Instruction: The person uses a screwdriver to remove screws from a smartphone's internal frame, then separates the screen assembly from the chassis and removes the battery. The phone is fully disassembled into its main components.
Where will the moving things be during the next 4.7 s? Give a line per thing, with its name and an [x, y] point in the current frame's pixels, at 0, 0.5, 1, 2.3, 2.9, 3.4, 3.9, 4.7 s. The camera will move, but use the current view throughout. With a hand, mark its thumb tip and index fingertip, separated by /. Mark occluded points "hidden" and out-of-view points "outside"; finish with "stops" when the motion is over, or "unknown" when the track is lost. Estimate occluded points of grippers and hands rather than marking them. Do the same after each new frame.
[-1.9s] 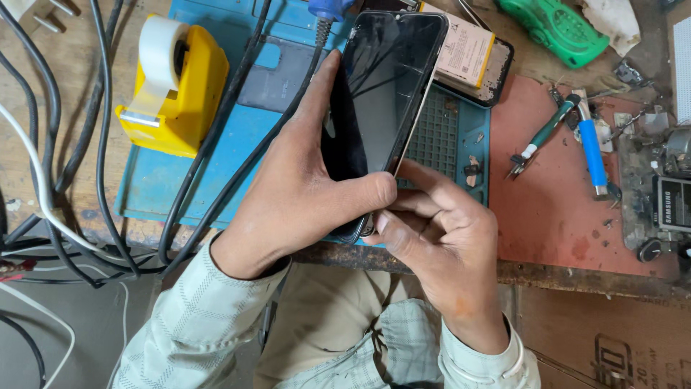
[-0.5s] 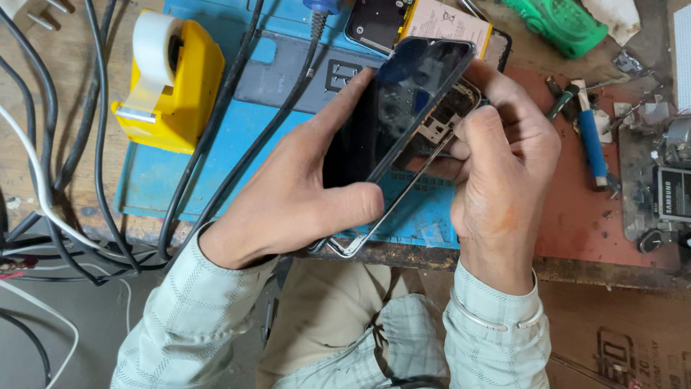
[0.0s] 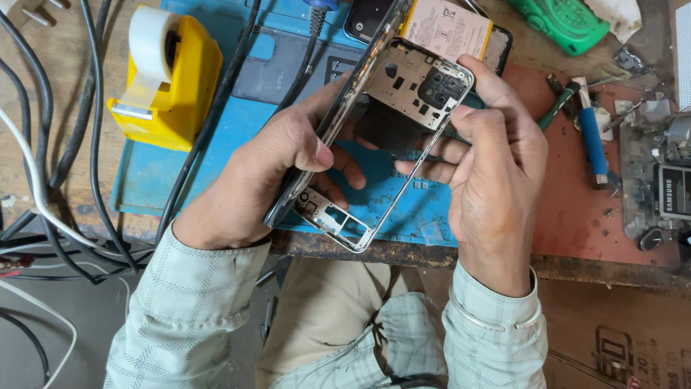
phone chassis with circuit board: [340, 108] [319, 111] [307, 106] [280, 105] [250, 117] [253, 130] [267, 138] [334, 177]
silver phone inner frame: [383, 146] [385, 143] [398, 139] [384, 107] [416, 102] [387, 117] stops
white Oppo battery with green tab: hidden [319, 127] [310, 121] [286, 123] [266, 143] [270, 152] [282, 166] [342, 206]
opened black phone with pinkish battery: [437, 30] [437, 30] [437, 30] [437, 30] [437, 30] [414, 31] stops
left hand: [318, 147]/[367, 84] [288, 123]/[358, 97] [265, 110]/[338, 78] [214, 89]/[309, 46] [186, 120]/[274, 48] [172, 122]/[270, 65] [169, 122]/[287, 80] [255, 164]/[357, 140]
right hand: [471, 110]/[458, 59] [462, 98]/[455, 63] [462, 101]/[467, 63] [382, 164]/[391, 128] [473, 88]/[464, 67] [437, 80]/[456, 2] unknown

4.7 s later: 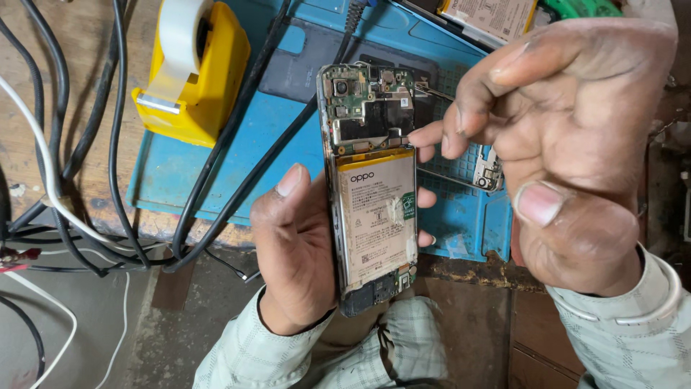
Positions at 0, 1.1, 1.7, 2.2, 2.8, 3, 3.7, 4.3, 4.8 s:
phone chassis with circuit board: [370, 184] [355, 179] [356, 175] [329, 181] [291, 190] [289, 186] [317, 198] [347, 203] [374, 205]
white Oppo battery with green tab: [378, 216] [365, 216] [365, 216] [351, 221] [396, 239] [379, 233] [587, 160] [550, 157] [550, 157]
left hand: [290, 167]/[394, 144] [283, 176]/[352, 141] [307, 173]/[387, 137] [264, 184]/[348, 127] [244, 211]/[327, 146] [233, 202]/[320, 141] [209, 187]/[346, 139] [228, 193]/[371, 151] [253, 226]/[402, 179]
right hand: [523, 197]/[538, 98] [404, 180]/[416, 159] [397, 217]/[413, 202] [406, 224]/[428, 173] [468, 239]/[491, 227] [481, 251]/[508, 233] [606, 161]/[633, 135] [558, 197]/[619, 159] [397, 277]/[537, 140]

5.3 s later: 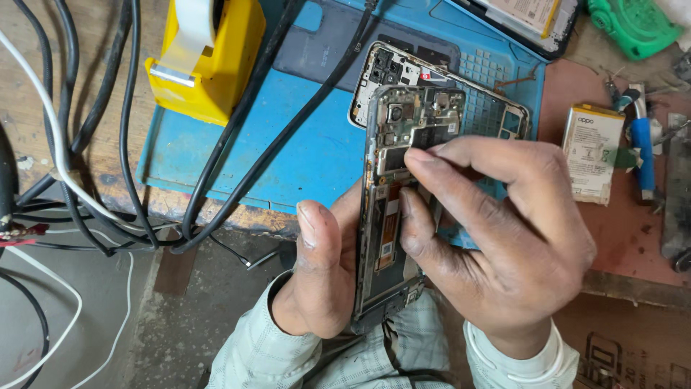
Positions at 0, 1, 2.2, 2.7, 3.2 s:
phone chassis with circuit board: [397, 194] [372, 192] [343, 178] [365, 183] [451, 167]
phone display panel: hidden hidden hidden [326, 205] [341, 180]
left hand: [292, 200]/[433, 178] [288, 162]/[401, 135] [273, 197]/[373, 124] [299, 208]/[376, 132] [268, 176]/[361, 122]
right hand: [407, 204]/[436, 160] [416, 356]/[440, 355] [364, 317]/[382, 251] [394, 308]/[409, 244] [472, 327]/[481, 241]

